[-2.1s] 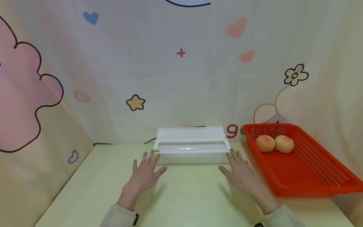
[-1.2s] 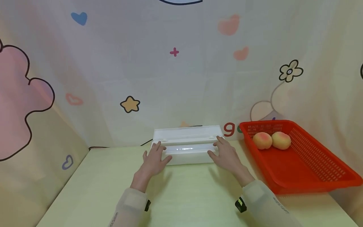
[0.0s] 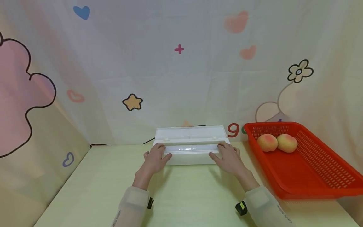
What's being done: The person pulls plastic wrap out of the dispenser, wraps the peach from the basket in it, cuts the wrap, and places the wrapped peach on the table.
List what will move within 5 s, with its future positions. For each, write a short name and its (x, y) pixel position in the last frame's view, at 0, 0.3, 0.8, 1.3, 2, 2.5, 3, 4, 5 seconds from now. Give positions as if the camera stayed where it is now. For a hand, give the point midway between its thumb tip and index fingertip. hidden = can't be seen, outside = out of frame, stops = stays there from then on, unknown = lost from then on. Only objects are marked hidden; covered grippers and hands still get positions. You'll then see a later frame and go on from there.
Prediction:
left hand: (170, 149) (170, 147) (170, 146) (170, 144) (166, 142) (166, 145) (166, 143) (164, 139) (162, 140)
right hand: (213, 147) (211, 149) (211, 149) (216, 146) (218, 140) (221, 141) (221, 140) (223, 135) (226, 135)

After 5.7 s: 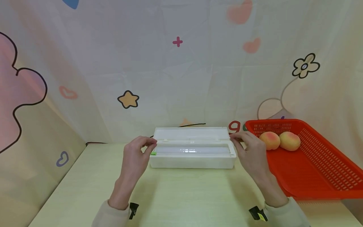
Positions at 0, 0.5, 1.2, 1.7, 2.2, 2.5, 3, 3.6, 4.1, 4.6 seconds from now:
clear plastic wrap sheet: (193, 143) (193, 143) (193, 143) (194, 144) (194, 146) (195, 150) (195, 155) (194, 162) (193, 174) (192, 179)
left hand: (159, 143) (158, 143) (156, 142) (155, 144) (153, 146) (153, 151) (154, 161) (159, 172) (162, 184) (159, 194)
right hand: (229, 136) (230, 136) (231, 138) (235, 141) (237, 143) (239, 147) (240, 155) (233, 169) (227, 190) (229, 197)

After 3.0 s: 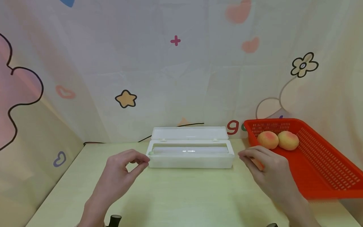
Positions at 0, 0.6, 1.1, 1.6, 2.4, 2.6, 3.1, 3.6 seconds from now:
clear plastic wrap sheet: (193, 156) (192, 162) (191, 174) (190, 179) (191, 184) (191, 185) (192, 181) (192, 181)
left hand: (151, 161) (157, 173) (160, 184) (157, 195) (161, 200) (162, 196) (158, 158) (159, 154)
right hand: (238, 155) (231, 170) (226, 191) (228, 197) (224, 199) (221, 182) (224, 160) (225, 157)

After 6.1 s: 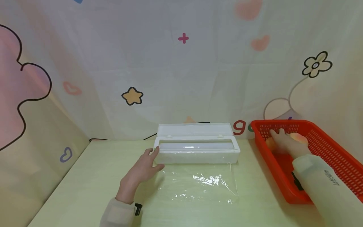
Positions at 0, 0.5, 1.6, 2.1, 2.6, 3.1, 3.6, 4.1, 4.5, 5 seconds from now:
yellow-pink peach: hidden hidden (245, 140) (215, 172) (200, 185) (198, 186) (201, 187) (201, 186) (202, 185) (201, 181)
clear plastic wrap sheet: (198, 181) (198, 181) (198, 181) (198, 181) (198, 181) (198, 181) (198, 181) (204, 173) (205, 170) (206, 166)
left hand: (163, 153) (163, 153) (164, 153) (164, 153) (164, 153) (167, 152) (193, 175) (201, 183) (203, 184) (201, 179)

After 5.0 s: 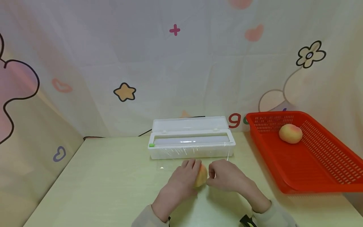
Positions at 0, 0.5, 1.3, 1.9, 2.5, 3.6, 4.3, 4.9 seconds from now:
yellow-pink peach: (197, 175) (197, 171) (195, 162) (193, 159) (192, 157) (194, 150) (193, 146) (190, 144)
clear plastic wrap sheet: (198, 162) (198, 161) (198, 156) (194, 154) (192, 154) (193, 147) (191, 146) (186, 144)
left hand: (197, 174) (198, 167) (195, 159) (192, 152) (191, 145) (193, 149) (192, 144) (185, 138)
right hand: (211, 176) (215, 172) (200, 178) (198, 166) (197, 157) (196, 148) (196, 148) (189, 146)

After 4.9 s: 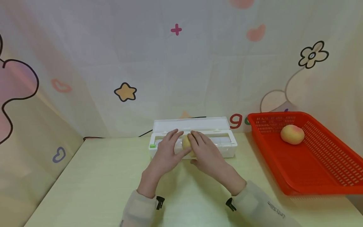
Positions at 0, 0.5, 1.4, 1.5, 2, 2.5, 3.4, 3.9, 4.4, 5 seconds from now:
yellow-pink peach: (191, 145) (190, 143) (191, 133) (191, 133) (191, 130) (191, 127) (192, 122) (194, 123) (196, 126) (199, 153)
clear plastic wrap sheet: (189, 145) (185, 145) (181, 138) (180, 138) (180, 137) (180, 135) (180, 133) (180, 134) (180, 136) (180, 154)
left hand: (186, 138) (157, 146) (161, 145) stops
right hand: (191, 147) (192, 143) (192, 133) (192, 132) (192, 130) (191, 127) (193, 124) (194, 124) (196, 128) (198, 154)

